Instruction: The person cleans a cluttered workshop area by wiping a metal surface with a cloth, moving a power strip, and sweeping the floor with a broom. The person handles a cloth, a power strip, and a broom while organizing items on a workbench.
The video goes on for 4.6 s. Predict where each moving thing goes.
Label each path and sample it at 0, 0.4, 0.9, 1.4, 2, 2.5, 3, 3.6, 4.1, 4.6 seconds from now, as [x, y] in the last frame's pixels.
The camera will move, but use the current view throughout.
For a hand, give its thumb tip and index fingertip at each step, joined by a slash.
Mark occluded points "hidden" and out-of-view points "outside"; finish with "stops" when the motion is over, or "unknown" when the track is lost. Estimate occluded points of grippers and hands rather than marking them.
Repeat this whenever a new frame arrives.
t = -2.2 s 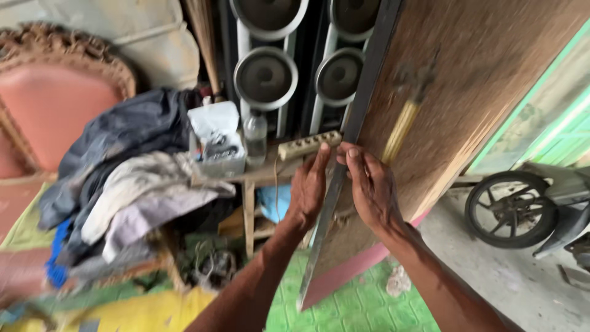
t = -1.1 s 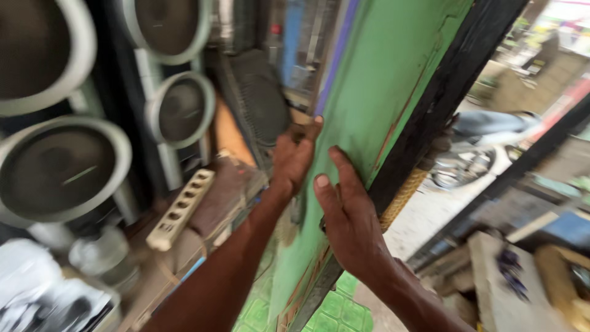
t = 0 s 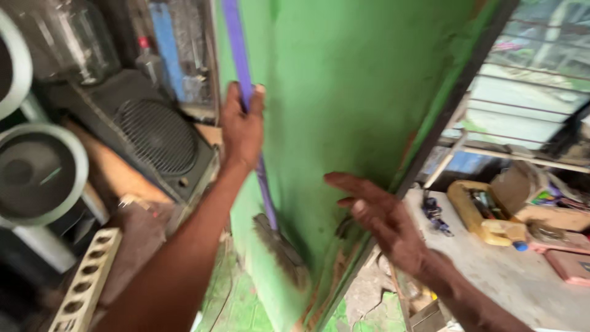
green and brown wooden door: [341, 129] [351, 151] [351, 151] [361, 185] [358, 181] [365, 190] [359, 176] [334, 210] [223, 220] [194, 232]
broom with purple handle: [249, 115] [308, 199] [431, 312] outside outside outside outside outside outside outside
left hand: [261, 84]/[255, 99] [318, 203]/[311, 212] [409, 331]/[404, 324] [415, 277]/[388, 242] [404, 209]/[369, 188] [394, 219]/[374, 197] [412, 176]/[395, 164] [356, 282]/[302, 274] [226, 297]/[182, 318] [309, 316]/[285, 302]
right hand: [358, 207]/[335, 180] [353, 229]/[350, 216] outside/[415, 294] outside outside outside outside outside outside outside

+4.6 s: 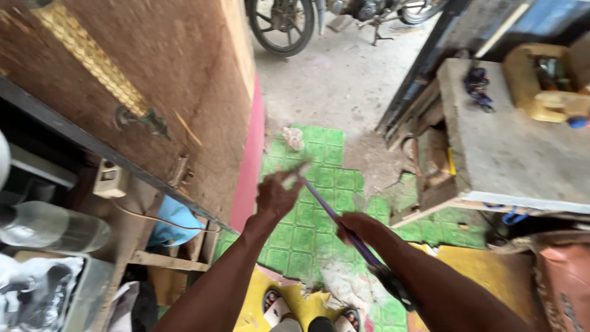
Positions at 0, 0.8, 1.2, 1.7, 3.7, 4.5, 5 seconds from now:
green and brown wooden door: [147, 92] [137, 67] [137, 67] [137, 67] hidden hidden hidden
broom with purple handle: [346, 229] [327, 176] [324, 165] [356, 212] [368, 146] [357, 202] [385, 209]
left hand: [302, 182]/[281, 172] [270, 160]/[248, 155] [270, 158]/[249, 153] [294, 141]/[281, 132] [398, 104]/[386, 107] [397, 129]/[386, 129] [413, 143]/[400, 145]
right hand: [337, 217]/[343, 230] [325, 175]/[328, 188] [326, 176]/[329, 174] [377, 233]/[381, 233] [366, 149]/[357, 153] [340, 214]/[338, 220] [380, 208]/[376, 211]

